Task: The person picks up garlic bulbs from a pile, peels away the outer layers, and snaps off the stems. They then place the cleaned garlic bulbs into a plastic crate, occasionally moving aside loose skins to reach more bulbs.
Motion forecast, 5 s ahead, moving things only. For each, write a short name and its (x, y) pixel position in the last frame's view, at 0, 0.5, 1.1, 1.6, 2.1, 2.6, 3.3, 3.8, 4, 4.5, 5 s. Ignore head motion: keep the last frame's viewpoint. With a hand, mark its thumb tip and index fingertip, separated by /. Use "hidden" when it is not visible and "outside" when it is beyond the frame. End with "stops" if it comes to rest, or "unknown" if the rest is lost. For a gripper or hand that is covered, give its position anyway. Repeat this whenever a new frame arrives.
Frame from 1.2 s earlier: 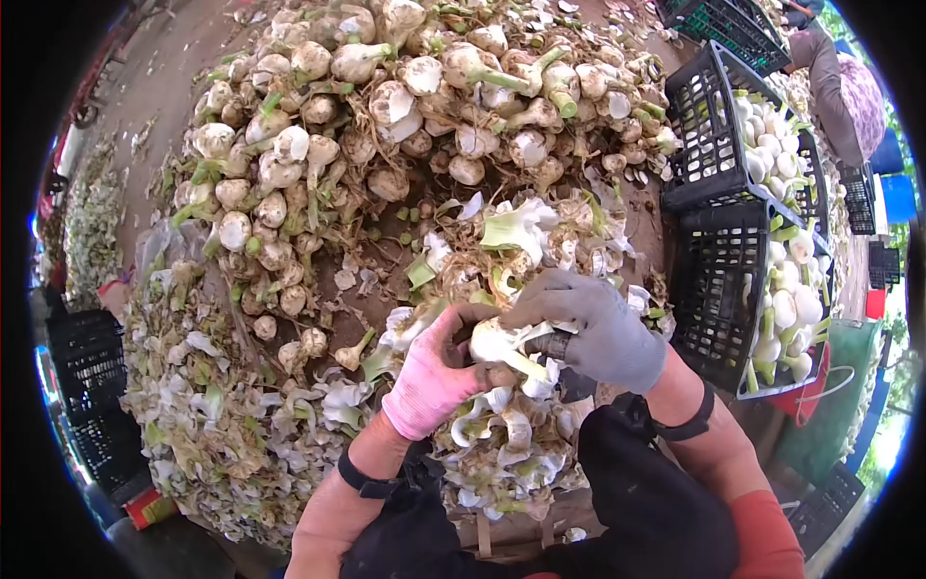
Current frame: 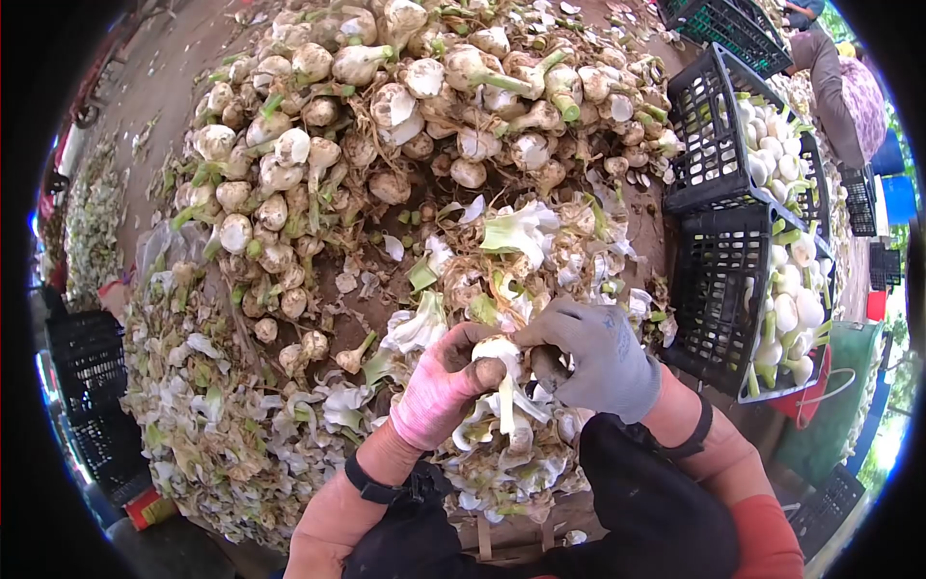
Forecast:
garlic bulb with long green stem: (292, 358) (292, 358) (292, 359) (385, 303) (491, 319) (459, 321) (525, 367) (500, 346) (489, 342) (479, 366) (493, 377)
left hand: (501, 372)/(507, 338) (516, 392)/(494, 341) (309, 369)/(282, 346) (431, 322)/(393, 269) (512, 355)/(470, 285) (423, 298)/(487, 297) (508, 390)/(507, 326) (496, 368)/(497, 318) (484, 355)/(496, 318) (481, 384)/(509, 339) (520, 403)/(503, 346)
right hand: (541, 357)/(528, 340) (544, 329)/(533, 297) (741, 203)/(726, 169) (463, 390)/(438, 356) (509, 305)/(504, 288) (522, 314)/(511, 308) (533, 269)/(536, 250) (530, 346)/(515, 314) (526, 350)/(522, 332) (558, 294)/(554, 286) (528, 343)/(517, 333)

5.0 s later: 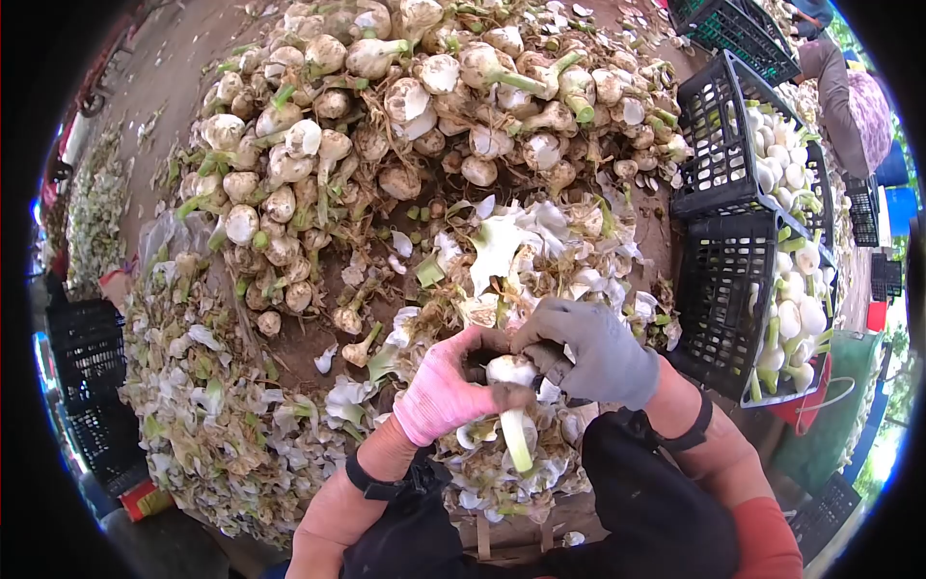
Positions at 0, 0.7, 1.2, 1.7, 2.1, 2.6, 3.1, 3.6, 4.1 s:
garlic bulb with long green stem: (509, 375) (510, 380) (519, 338) hidden hidden hidden hidden hidden hidden
garlic bulb with short green stem: (347, 318) (347, 318) (347, 318) (388, 309) (493, 326) (489, 328) (508, 344) (501, 347) (509, 377)
left hand: (531, 402)/(514, 345) (533, 405)/(509, 332) (501, 351)/(481, 317) (409, 326)/(375, 289) (510, 354)/(480, 302) (466, 323)/(492, 297) (513, 369)/(503, 304) (506, 370)/(506, 324) (498, 370)/(515, 336)
right hand: (539, 342)/(528, 332) (533, 368)/(519, 356) (532, 362)/(518, 300) (624, 237)/(615, 207) (502, 305)/(495, 302) (523, 316)/(511, 298) (563, 274)/(548, 240) (538, 351)/(530, 330) (551, 293)/(547, 284)

